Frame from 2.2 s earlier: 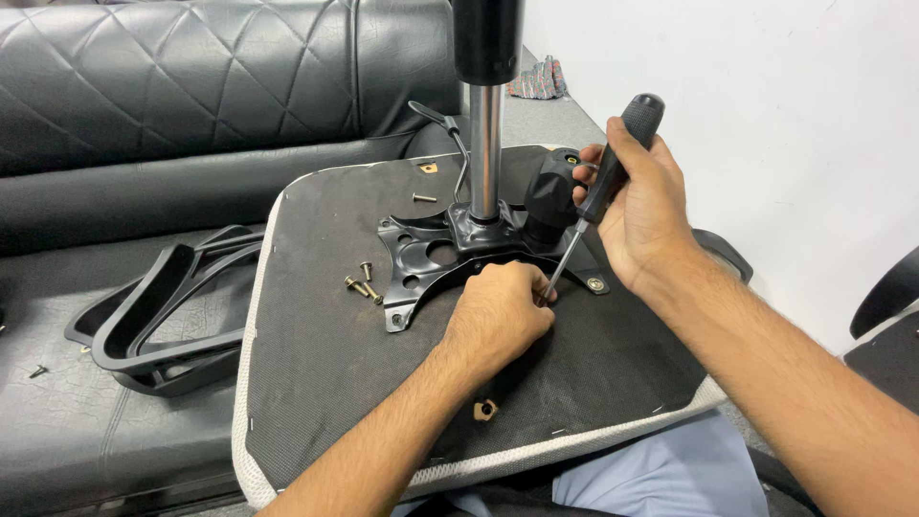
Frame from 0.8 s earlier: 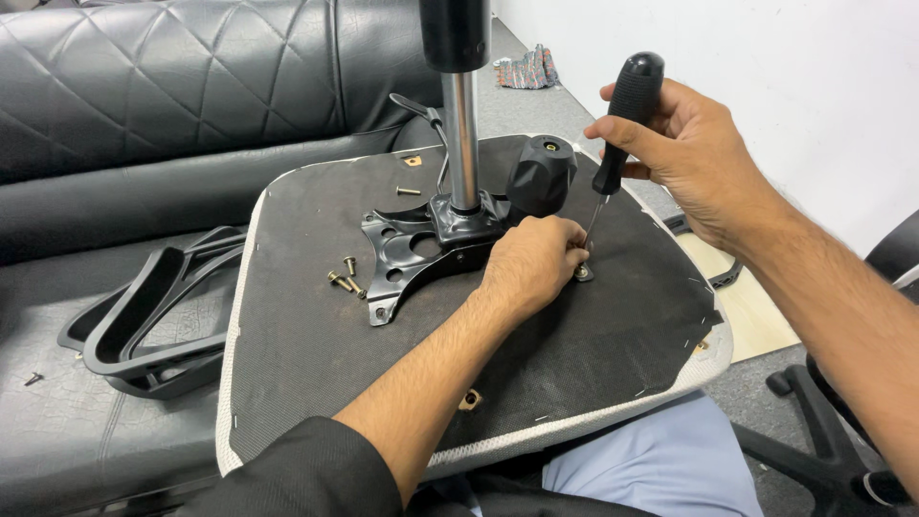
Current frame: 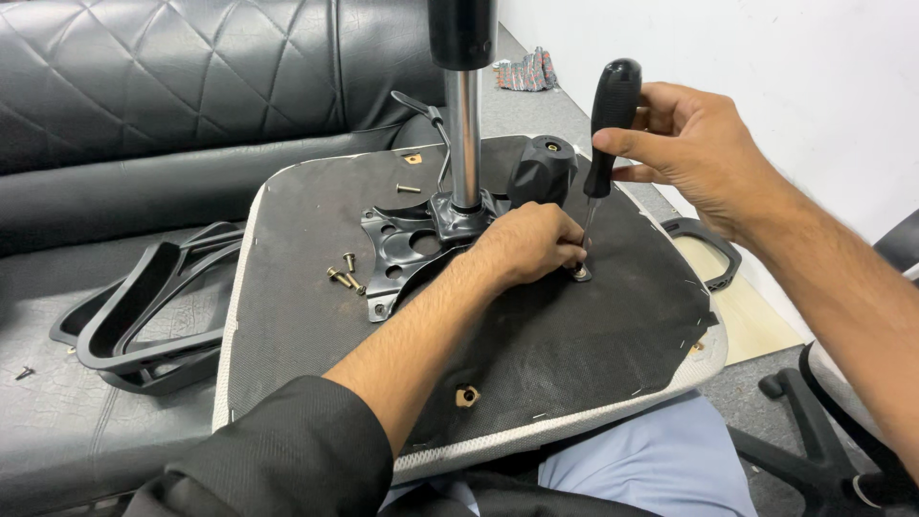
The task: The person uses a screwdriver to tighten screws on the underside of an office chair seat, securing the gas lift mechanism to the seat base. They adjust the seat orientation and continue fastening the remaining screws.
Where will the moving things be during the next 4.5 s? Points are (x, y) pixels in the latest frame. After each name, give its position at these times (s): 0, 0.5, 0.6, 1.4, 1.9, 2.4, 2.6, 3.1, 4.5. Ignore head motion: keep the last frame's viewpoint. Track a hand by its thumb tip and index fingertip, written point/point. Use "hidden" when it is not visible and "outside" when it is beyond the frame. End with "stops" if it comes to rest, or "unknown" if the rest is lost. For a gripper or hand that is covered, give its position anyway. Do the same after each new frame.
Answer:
black-handled screwdriver: (606, 151) (625, 154) (631, 154) (617, 153) (615, 152) (633, 159) stops
left hand: (581, 256)/(580, 255) (596, 253)/(575, 256) (597, 253)/(571, 252) (604, 238)/(603, 223) (604, 242)/(590, 227) (605, 238)/(598, 216) (595, 239)/(592, 231) stops
right hand: (603, 144)/(603, 114) (603, 145)/(623, 123) (607, 152)/(623, 116) (603, 166)/(616, 125) (599, 171)/(604, 150) (594, 173)/(600, 148) (594, 173)/(601, 146) (592, 174)/(600, 149) (595, 169)/(599, 154)

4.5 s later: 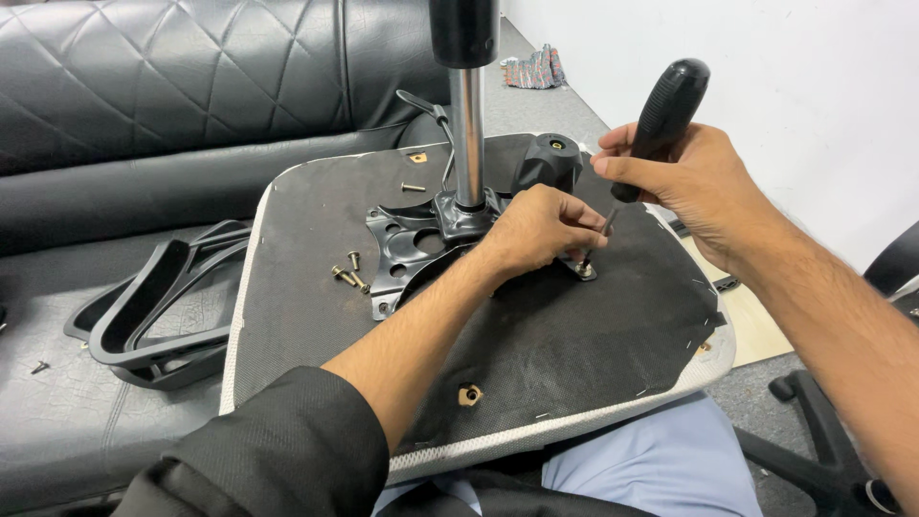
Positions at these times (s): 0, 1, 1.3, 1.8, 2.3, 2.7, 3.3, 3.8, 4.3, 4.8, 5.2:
black-handled screwdriver: (645, 154) (637, 150) (624, 147) (637, 146) (633, 143) (631, 144) (641, 147) (645, 145) (636, 139) (640, 140) (651, 144)
left hand: (607, 242)/(604, 236) (600, 245)/(579, 241) (607, 240)/(594, 238) (609, 238)/(594, 238) (611, 241)/(585, 235) (606, 247)/(595, 245) (602, 257)/(588, 254) (587, 266)/(584, 257) (589, 263)/(576, 257) (602, 250)/(589, 245) (605, 247)/(609, 234)
right hand: (603, 167)/(608, 153) (603, 164)/(605, 152) (604, 165)/(606, 151) (607, 164)/(610, 148) (622, 155)/(634, 134) (616, 159)/(627, 133) (618, 162)/(629, 125) (624, 154)/(631, 121) (625, 145)/(629, 131) (619, 151)/(627, 125) (629, 147)/(652, 118)

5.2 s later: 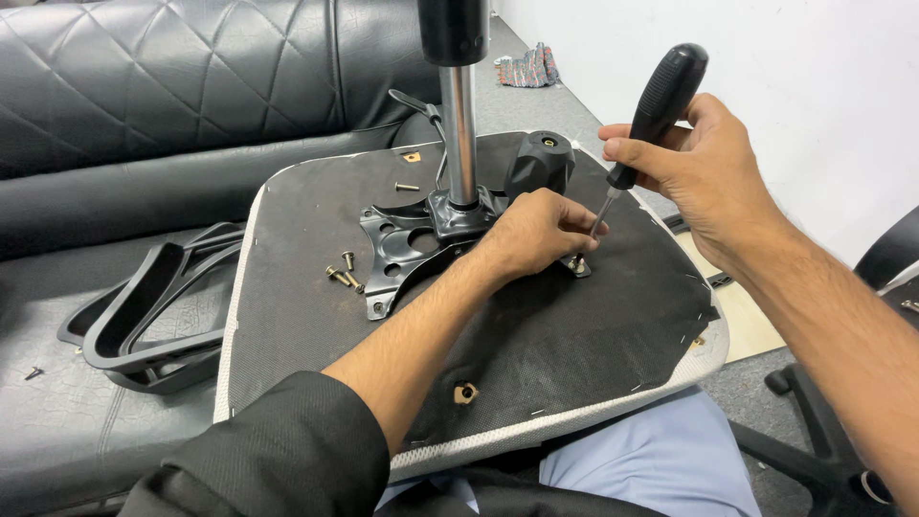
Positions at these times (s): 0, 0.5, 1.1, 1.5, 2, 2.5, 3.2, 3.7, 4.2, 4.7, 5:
black-handled screwdriver: (642, 141) (632, 142) (619, 143) (616, 144) (637, 146) (638, 142) (630, 139) (648, 146) (642, 143) (617, 140) (621, 141)
left hand: (599, 245)/(603, 232) (596, 250)/(575, 248) (607, 257)/(602, 243) (600, 259)/(572, 257) (597, 259)/(575, 255) (593, 255)/(587, 251) (600, 257)/(570, 253) (588, 266)/(575, 261) (592, 263)/(571, 259) (589, 275)/(569, 262) (590, 277)/(572, 262)
right hand: (620, 145)/(643, 115) (607, 155)/(613, 123) (608, 157)/(609, 132) (599, 158)/(607, 126) (604, 155)/(619, 116) (618, 142)/(624, 109) (612, 151)/(632, 121) (607, 150)/(633, 131) (611, 155)/(647, 119) (611, 152)/(611, 125) (604, 149)/(618, 126)

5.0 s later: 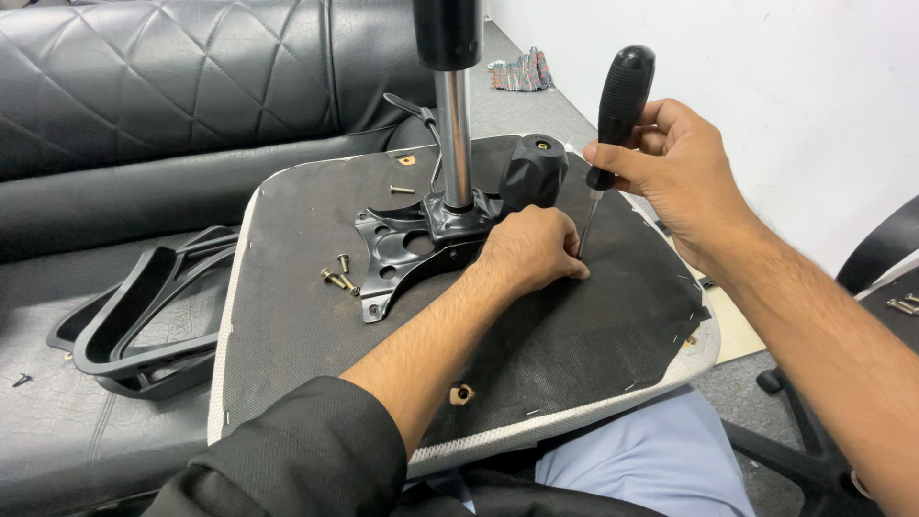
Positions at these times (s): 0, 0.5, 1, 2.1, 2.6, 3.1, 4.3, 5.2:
black-handled screwdriver: (612, 144) (656, 120) (638, 250) (618, 254) (608, 244) (606, 247) (576, 224) (586, 178)
brass screw: hidden hidden hidden (566, 240) (561, 235) hidden (485, 290) (485, 290)
left hand: (583, 278)/(565, 263) (578, 274)/(569, 263) (578, 278)/(565, 264) (563, 242)/(558, 228) (579, 247)/(562, 243) (578, 231)/(553, 254) (354, 270)/(350, 258) (486, 106)/(461, 112)
right hand: (596, 152)/(609, 128) (639, 119)/(644, 106) (607, 221)/(606, 226) (576, 235)/(584, 231) (574, 238)/(577, 219) (581, 226)/(570, 217) (543, 208)/(545, 191) (537, 162)/(547, 147)

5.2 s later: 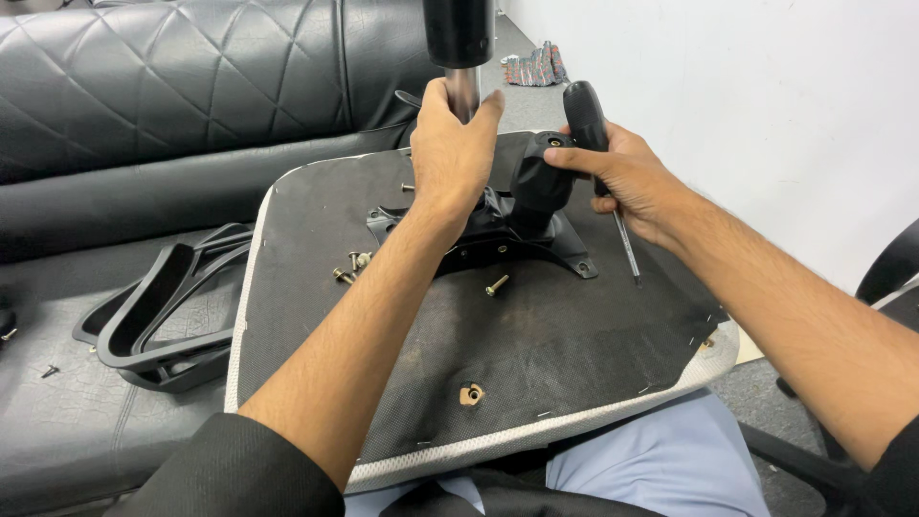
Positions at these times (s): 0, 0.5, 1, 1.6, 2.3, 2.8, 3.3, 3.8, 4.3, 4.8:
black-handled screwdriver: (600, 169) (603, 178) (597, 186) (605, 182) (590, 225) (562, 248) (551, 268) (567, 241) (561, 228) (545, 239)
office chair seat with gas lift mechanism: (474, 287) (475, 286) (479, 287) (481, 283) (471, 280) (483, 278) (483, 280) (480, 277) (482, 271) (476, 277)
left hand: (498, 98)/(472, 104) (497, 175)/(461, 153) (506, 32)/(484, 60) (500, 22)/(484, 65) (508, 26)/(492, 66) (520, 27)/(493, 63) (531, 39)/(503, 72) (516, 62)/(491, 90) (502, 84)/(494, 125) (505, 92)/(487, 127)
right hand: (550, 153)/(561, 139) (551, 164)/(567, 154) (561, 168)/(557, 160) (557, 166)/(561, 159) (525, 184)/(572, 184) (497, 201)/(556, 212) (492, 232)/(542, 234) (517, 213)/(530, 215) (516, 260)/(513, 208) (487, 262)/(503, 211)

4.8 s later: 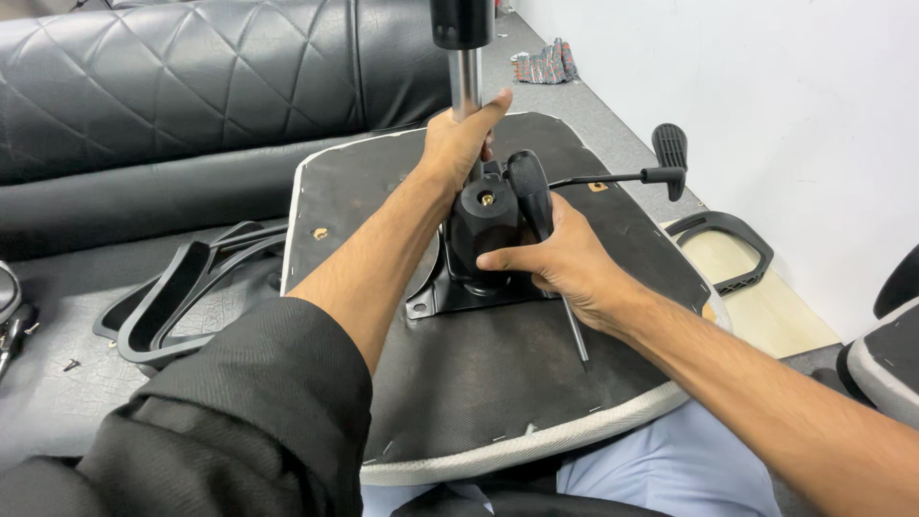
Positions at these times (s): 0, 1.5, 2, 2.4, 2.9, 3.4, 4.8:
black-handled screwdriver: (546, 241) (537, 240) (538, 243) (558, 231) (603, 141) (593, 174) (587, 173)
left hand: (507, 94)/(489, 128) (493, 96)/(478, 135) (492, 98)/(477, 138) (494, 106)/(476, 136) (514, 173)/(499, 173) (542, 201)/(539, 187) (557, 294)/(545, 290)
right hand: (487, 263)/(504, 213) (484, 270)/(491, 226) (487, 270)/(492, 230) (535, 214)/(522, 202) (590, 141)/(590, 119) (582, 167)/(586, 147) (575, 196)/(580, 162)

